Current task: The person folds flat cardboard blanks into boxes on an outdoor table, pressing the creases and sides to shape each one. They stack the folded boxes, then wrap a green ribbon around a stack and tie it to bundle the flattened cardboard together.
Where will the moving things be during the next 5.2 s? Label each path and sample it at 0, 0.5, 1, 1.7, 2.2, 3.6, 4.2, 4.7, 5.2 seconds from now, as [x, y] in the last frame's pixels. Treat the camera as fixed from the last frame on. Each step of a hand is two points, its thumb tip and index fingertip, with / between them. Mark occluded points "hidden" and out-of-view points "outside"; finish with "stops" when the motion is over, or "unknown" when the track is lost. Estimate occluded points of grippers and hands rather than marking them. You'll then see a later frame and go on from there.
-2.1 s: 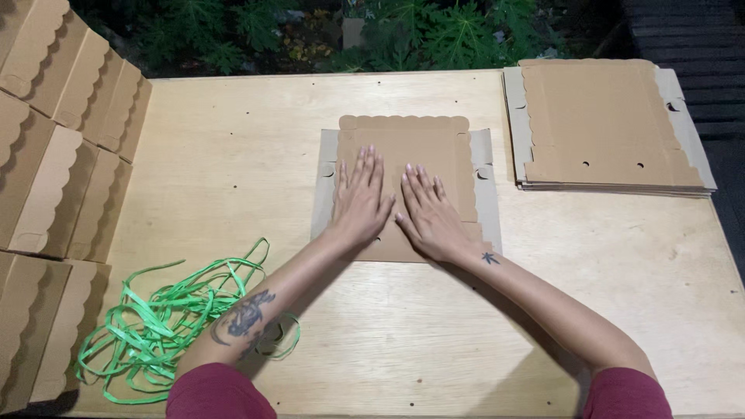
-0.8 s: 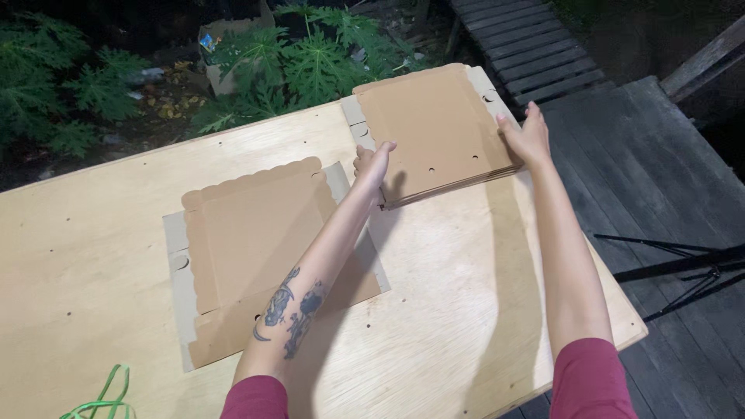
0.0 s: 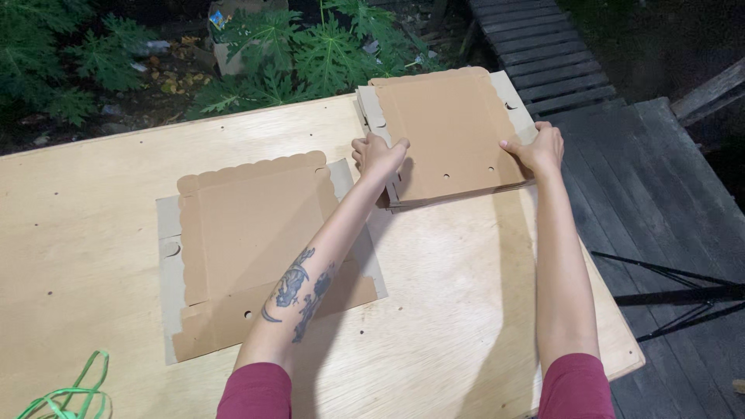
stack of cardboard blanks with punched holes: [442, 134] [442, 134] [463, 91] [282, 158] [279, 226] [285, 241] [262, 248] stops
left hand: [407, 143]/[373, 139] [400, 143]/[382, 113] [368, 140]/[356, 85] [220, 231]/[183, 197] [221, 262]/[199, 237] [292, 185]/[248, 160] [274, 274]/[239, 234] [272, 282]/[237, 238] [332, 273]/[315, 231]
right hand: [496, 144]/[539, 119] [507, 132]/[540, 113] [529, 122]/[537, 88] [370, 180]/[370, 146] [353, 203]/[363, 179] [352, 230]/[381, 174] [282, 264]/[290, 218] [305, 288]/[298, 239] [344, 265]/[348, 218]

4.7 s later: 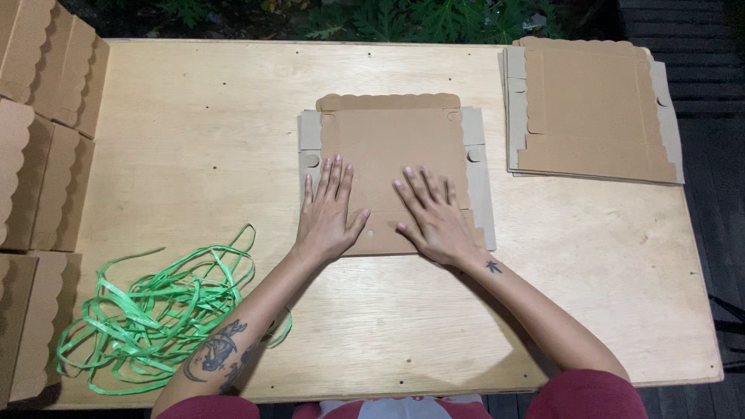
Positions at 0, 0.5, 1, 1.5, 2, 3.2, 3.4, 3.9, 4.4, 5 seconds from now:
left hand: [368, 211]/[347, 164] [422, 218]/[415, 176] [438, 139]/[412, 100] [394, 213]/[382, 167] [373, 226]/[370, 181] [441, 184]/[421, 147] [437, 182]/[421, 148] [515, 107]/[467, 98] [510, 89]/[485, 102] [530, 118]/[505, 81]
right hand: [396, 224]/[401, 179] [435, 214]/[450, 171] [437, 219]/[451, 176] [439, 214]/[453, 171] [379, 220]/[391, 176] [436, 201]/[458, 157] [444, 200]/[465, 158] [641, 127]/[677, 121] [624, 126]/[660, 126] [636, 128]/[678, 121]

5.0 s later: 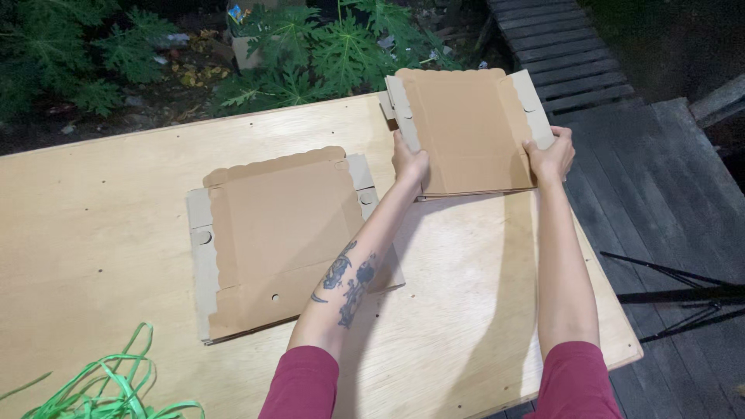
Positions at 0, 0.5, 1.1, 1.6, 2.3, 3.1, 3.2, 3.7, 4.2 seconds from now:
stack of scalloped cardboard blanks: [468, 130] [421, 85] [307, 160] [299, 198] [302, 227] stops
left hand: [427, 146]/[397, 118] [328, 137]/[294, 88] [242, 213]/[230, 200] [232, 217]/[224, 202] [250, 248]/[195, 208] [324, 270]/[311, 232] [340, 274]/[317, 233] [321, 299]/[283, 251] [285, 262]/[258, 224]
right hand: [520, 136]/[551, 123] [478, 132]/[482, 115] [391, 187]/[402, 157] [392, 193]/[407, 161] [378, 229]/[405, 177] [331, 242]/[333, 204] [334, 238]/[334, 203] [338, 236]/[335, 203] [319, 248]/[315, 215]

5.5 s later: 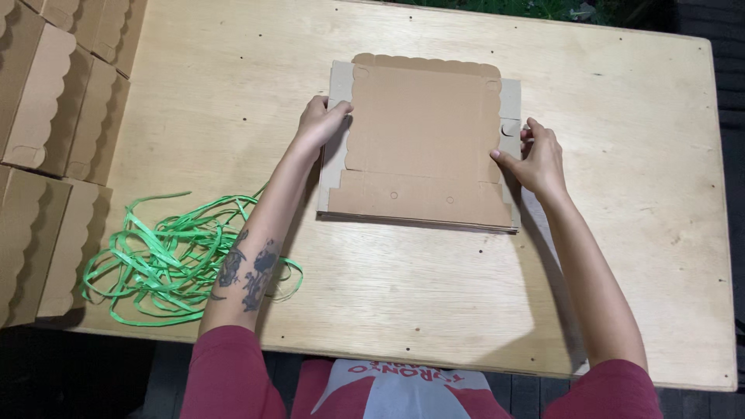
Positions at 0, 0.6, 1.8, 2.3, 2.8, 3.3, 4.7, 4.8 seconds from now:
stack of scalloped cardboard blanks: [421, 142] [424, 136] [467, 79] [461, 72] [426, 161] [430, 155] [425, 160] [426, 161]
left hand: [349, 106]/[337, 103] [364, 110]/[355, 104] [363, 93]/[354, 60] [365, 75]/[361, 65] [364, 128]/[363, 117] [365, 126]/[361, 109] [375, 66]/[357, 79] [375, 70]/[357, 73]
right hand: [491, 157]/[529, 126] [493, 159]/[509, 138] [532, 120]/[554, 86] [540, 100]/[546, 86] [494, 142]/[494, 144] [507, 142]/[527, 133] [484, 131]/[504, 118] [484, 131]/[504, 117]

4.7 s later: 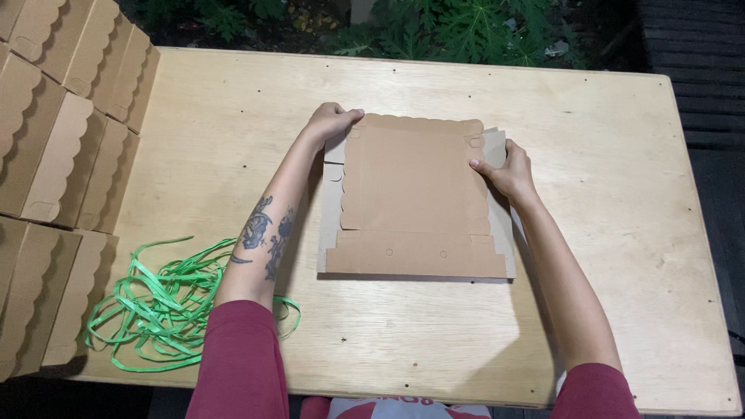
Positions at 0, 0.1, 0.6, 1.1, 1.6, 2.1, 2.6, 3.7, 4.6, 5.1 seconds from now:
long green ribbon: [169, 303] [169, 303] [169, 303] [169, 303] [169, 303] [169, 303] [180, 310] [119, 315] [157, 291] [146, 297]
left hand: [365, 110]/[350, 122] [366, 114]/[349, 117] [355, 123]/[348, 114] [403, 190]/[394, 151] [390, 190]/[383, 150] [276, 245]/[241, 212] [274, 265]/[254, 249] [177, 241]/[174, 225] [400, 206]/[389, 181] [399, 168]/[395, 168]
right hand: [471, 164]/[489, 152] [471, 164]/[489, 151] [469, 168]/[511, 132] [428, 176]/[444, 144] [428, 176]/[427, 157] [284, 232]/[270, 220] [295, 228]/[282, 221] [550, 4]/[557, 13] [557, 169]/[592, 135] [424, 171]/[429, 170]

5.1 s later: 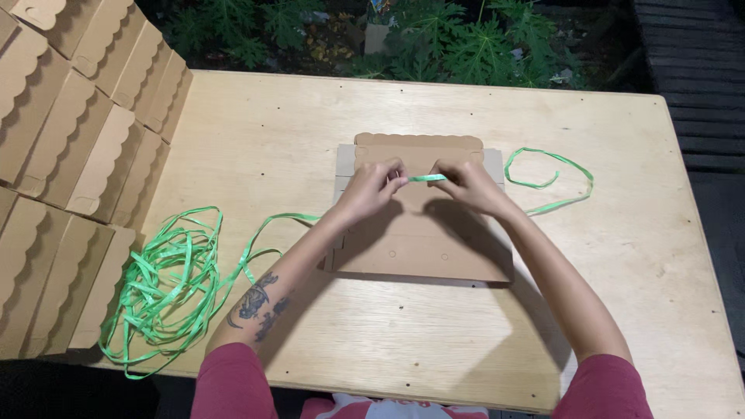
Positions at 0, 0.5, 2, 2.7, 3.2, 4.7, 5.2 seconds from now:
long green ribbon: [169, 285] [201, 277] [192, 277] [185, 267] [201, 260] [185, 267] [183, 269]
left hand: [405, 179]/[401, 180] [249, 94]/[245, 119] [250, 93]/[251, 113] [443, 178]/[451, 164] [245, 125]/[245, 142] [377, 189]/[369, 188] [358, 196]/[351, 201]
right hand: [429, 183]/[433, 182] [622, 101]/[619, 118] [577, 121]/[585, 136] [445, 165]/[456, 165] [612, 159]/[606, 171] [428, 198]/[443, 198] [485, 196]/[487, 200]

